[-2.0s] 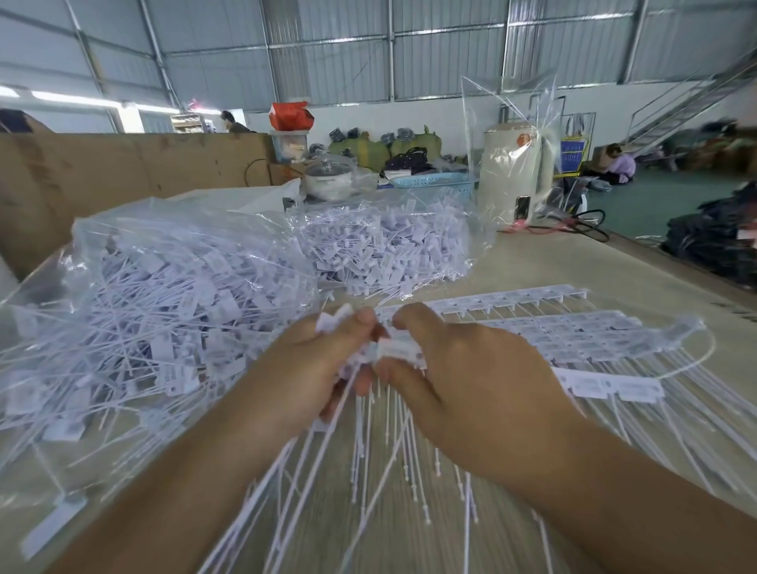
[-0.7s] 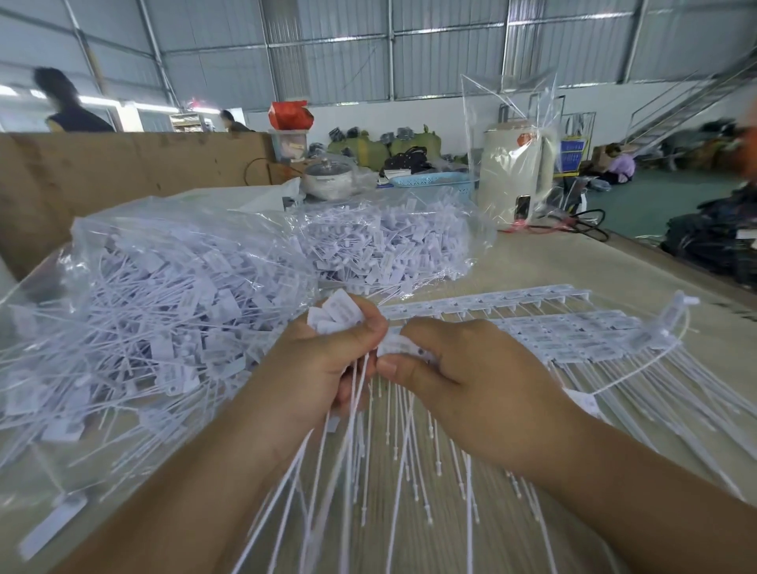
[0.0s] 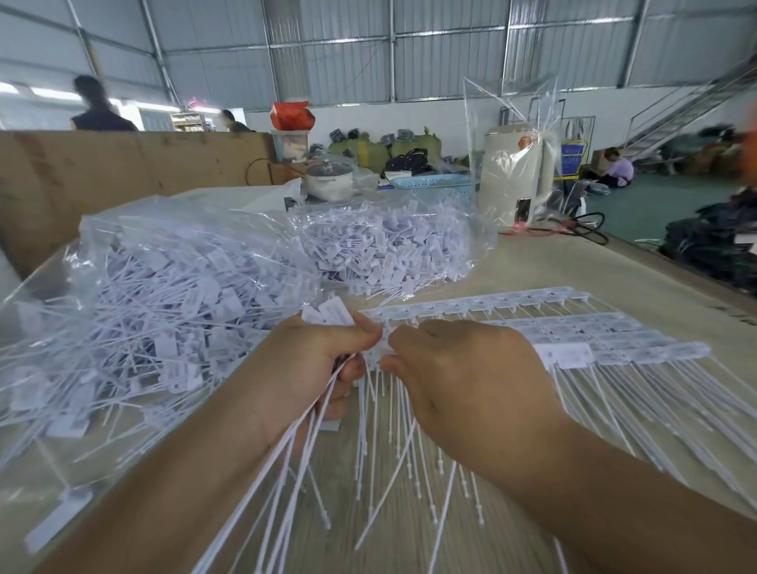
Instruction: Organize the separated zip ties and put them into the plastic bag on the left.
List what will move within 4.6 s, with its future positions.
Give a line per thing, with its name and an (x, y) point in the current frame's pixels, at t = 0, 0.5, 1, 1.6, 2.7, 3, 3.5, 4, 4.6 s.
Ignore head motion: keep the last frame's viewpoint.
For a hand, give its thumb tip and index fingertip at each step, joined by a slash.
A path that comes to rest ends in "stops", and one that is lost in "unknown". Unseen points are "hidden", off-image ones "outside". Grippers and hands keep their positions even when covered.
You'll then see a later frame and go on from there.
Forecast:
bunch of separated white zip ties: (330, 373) (334, 366) (351, 376) (348, 377) (337, 363) (341, 371) (361, 381) (347, 370) (342, 375)
row of joined white zip ties: (485, 361) (489, 365) (483, 377) (458, 371) (448, 357) (430, 362) (432, 367) (430, 362) (421, 361)
left hand: (384, 326)/(370, 344) (367, 288)/(384, 314) (411, 324)/(402, 329) (390, 315)/(384, 328) (366, 276)/(374, 328) (379, 295)/(389, 323) (415, 324)/(416, 337) (408, 333)/(392, 327) (381, 312)/(381, 328)
right hand: (404, 375)/(424, 384) (391, 336)/(415, 332) (377, 367)/(381, 328) (381, 358)/(429, 381) (393, 326)/(441, 358) (381, 358)/(376, 315) (380, 368)/(376, 307) (391, 357)/(437, 378) (380, 350)/(428, 374)

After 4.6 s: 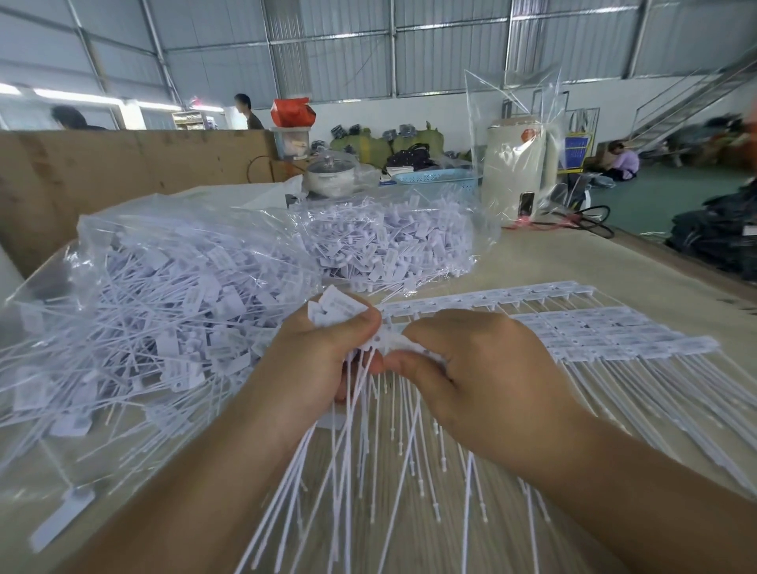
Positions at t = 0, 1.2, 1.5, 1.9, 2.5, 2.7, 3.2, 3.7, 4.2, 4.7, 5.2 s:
bunch of separated white zip ties: (343, 373) (352, 371) (299, 360) (365, 375) (355, 368) (355, 373) (353, 369) (370, 376) (373, 373) (374, 377) (357, 371)
row of joined white zip ties: (423, 359) (419, 357) (429, 345) (425, 350) (424, 347) (429, 350) (415, 344) (418, 324) (437, 333) (427, 347) (416, 344)
left hand: (382, 308)/(383, 325) (381, 296)/(364, 282) (315, 274)/(294, 260) (398, 303)/(409, 317) (383, 306)/(388, 307) (415, 326)/(398, 320) (395, 321)/(389, 332) (395, 302)/(407, 332) (414, 308)/(403, 353) (422, 330)/(425, 338) (402, 327)/(388, 335)
right hand: (381, 348)/(430, 371) (409, 348)/(430, 366) (411, 325)/(455, 355) (385, 356)/(390, 284) (396, 342)/(436, 366) (398, 347)/(448, 378) (396, 344)/(432, 368) (402, 316)/(442, 340) (404, 322)/(420, 328) (391, 351)/(392, 287) (403, 337)/(453, 379)

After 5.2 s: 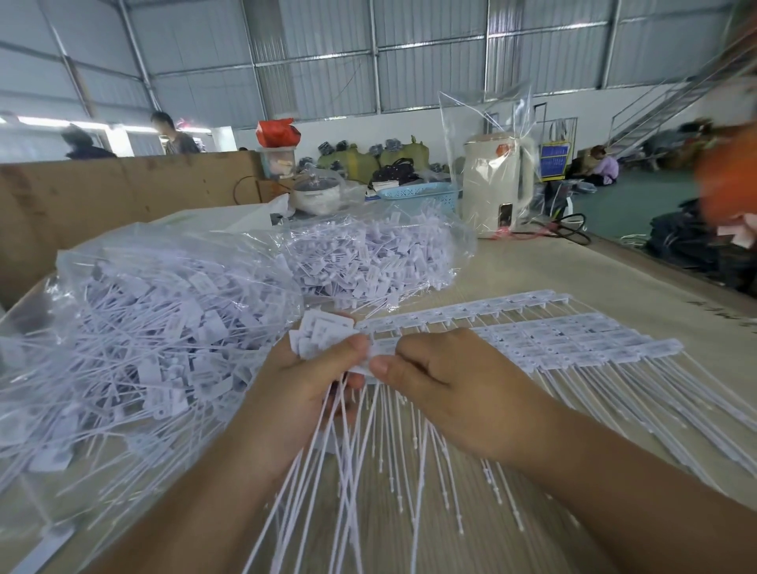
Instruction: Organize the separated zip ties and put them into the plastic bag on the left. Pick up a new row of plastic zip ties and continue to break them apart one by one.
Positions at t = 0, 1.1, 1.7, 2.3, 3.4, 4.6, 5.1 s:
bunch of separated white zip ties: (331, 391) (324, 390) (381, 380) (381, 365) (406, 356) (275, 350) hidden
row of joined white zip ties: (388, 361) (405, 344) hidden hidden hidden hidden hidden
row of joined white zip ties: (523, 362) (523, 362) (523, 362) (523, 362) (523, 362) (523, 362) (518, 379)
left hand: (374, 346)/(360, 354) (365, 328)/(356, 353) (420, 389)/(401, 321) (404, 364)/(406, 292) (437, 377)/(412, 385) (291, 315)/(281, 347) (350, 371)/(353, 323)
right hand: (374, 355)/(425, 394) (387, 328)/(423, 364) (386, 319)/(398, 338) (353, 337)/(345, 317) (383, 312)/(404, 329) (360, 433)/(373, 406) (402, 410)/(370, 394)

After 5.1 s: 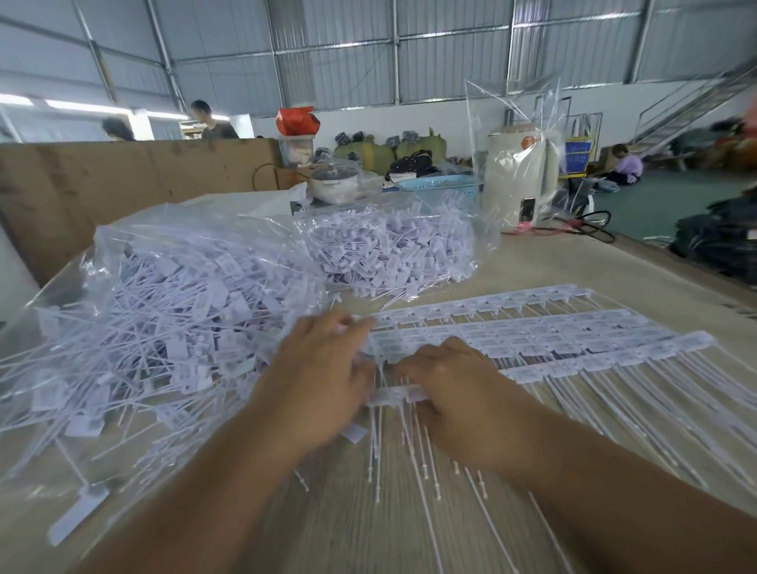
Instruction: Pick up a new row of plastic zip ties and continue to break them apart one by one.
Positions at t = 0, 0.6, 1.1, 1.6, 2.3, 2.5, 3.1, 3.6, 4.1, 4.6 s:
row of joined white zip ties: (548, 370) (545, 364) (579, 387) (588, 380) (595, 382) (608, 389) (608, 383) (580, 369) (587, 383) (581, 380)
bunch of separated white zip ties: hidden hidden hidden hidden hidden (373, 355) (399, 385) (374, 381) (383, 384) (384, 372)
left hand: (372, 356)/(376, 310) (405, 348)/(411, 358) (412, 365)/(407, 392) (399, 317)/(408, 355) (390, 309)/(403, 346) (356, 301)/(379, 325) (421, 341)/(413, 380) (399, 335)/(397, 367) (413, 348)/(418, 373) (413, 339)/(411, 340)
right hand: (423, 398)/(391, 380) (410, 369)/(384, 352) (394, 386)/(413, 391) (394, 348)/(427, 356) (390, 333)/(421, 345) (399, 319)/(428, 331) (389, 369)/(394, 339) (398, 361)/(431, 374) (396, 375)/(437, 389) (394, 356)/(447, 374)

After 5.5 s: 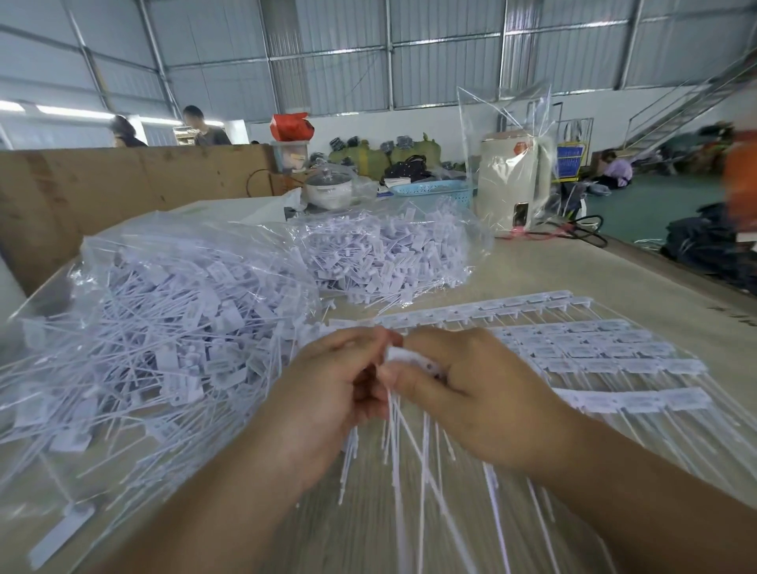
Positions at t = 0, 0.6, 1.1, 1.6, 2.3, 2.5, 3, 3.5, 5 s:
row of joined white zip ties: (558, 400) (558, 397) (564, 387) (561, 381) (560, 385) (563, 391) (559, 396) (563, 396) (552, 370)
bunch of separated white zip ties: (388, 391) (393, 405) (375, 385) (372, 385) (376, 383) (379, 392) (392, 409) (388, 397) (361, 376)
left hand: (384, 332)/(404, 341) (415, 363)/(420, 359) (391, 345)/(404, 350) (395, 347)/(401, 350) (392, 341)/(397, 341) (398, 352)/(403, 357) (407, 356)/(416, 371) (396, 348)/(418, 348) (386, 332)/(378, 331)
right hand: (379, 365)/(406, 385) (373, 381)/(400, 365) (395, 361)/(437, 379) (386, 362)/(441, 379) (378, 360)/(429, 375) (388, 366)/(411, 360) (381, 373)/(422, 381) (393, 364)/(399, 354) (383, 350)/(444, 366)

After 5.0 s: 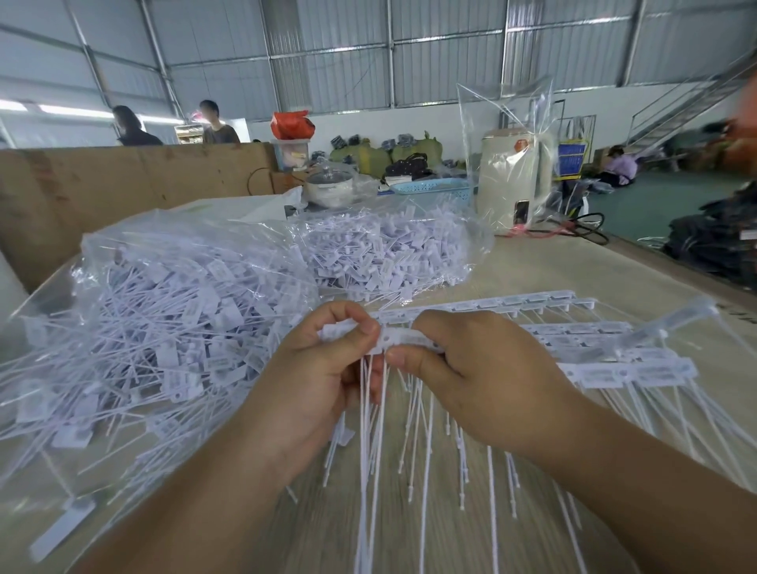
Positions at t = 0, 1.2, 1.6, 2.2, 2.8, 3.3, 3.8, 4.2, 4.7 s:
row of joined white zip ties: (550, 367) (553, 374) (509, 354) (511, 356) (435, 333) (381, 320) (419, 344) (440, 357) (445, 353)
bunch of separated white zip ties: (360, 373) (375, 388) (341, 369) (350, 369) (259, 331) (254, 329) (337, 357) (344, 371) (351, 370)
left hand: (384, 329)/(376, 328) (410, 362)/(401, 342) (363, 329)/(355, 311) (381, 344)/(376, 314) (282, 293)/(269, 266) (267, 285)/(236, 257) (366, 342)/(368, 304) (379, 330)/(368, 309) (359, 312)/(372, 301)
right hand: (381, 347)/(442, 363) (372, 389)/(375, 332) (400, 367)/(436, 361) (394, 346)/(447, 374) (437, 307)/(481, 354) (433, 296)/(464, 285) (387, 346)/(374, 286) (387, 359)/(396, 358) (389, 357)/(407, 346)

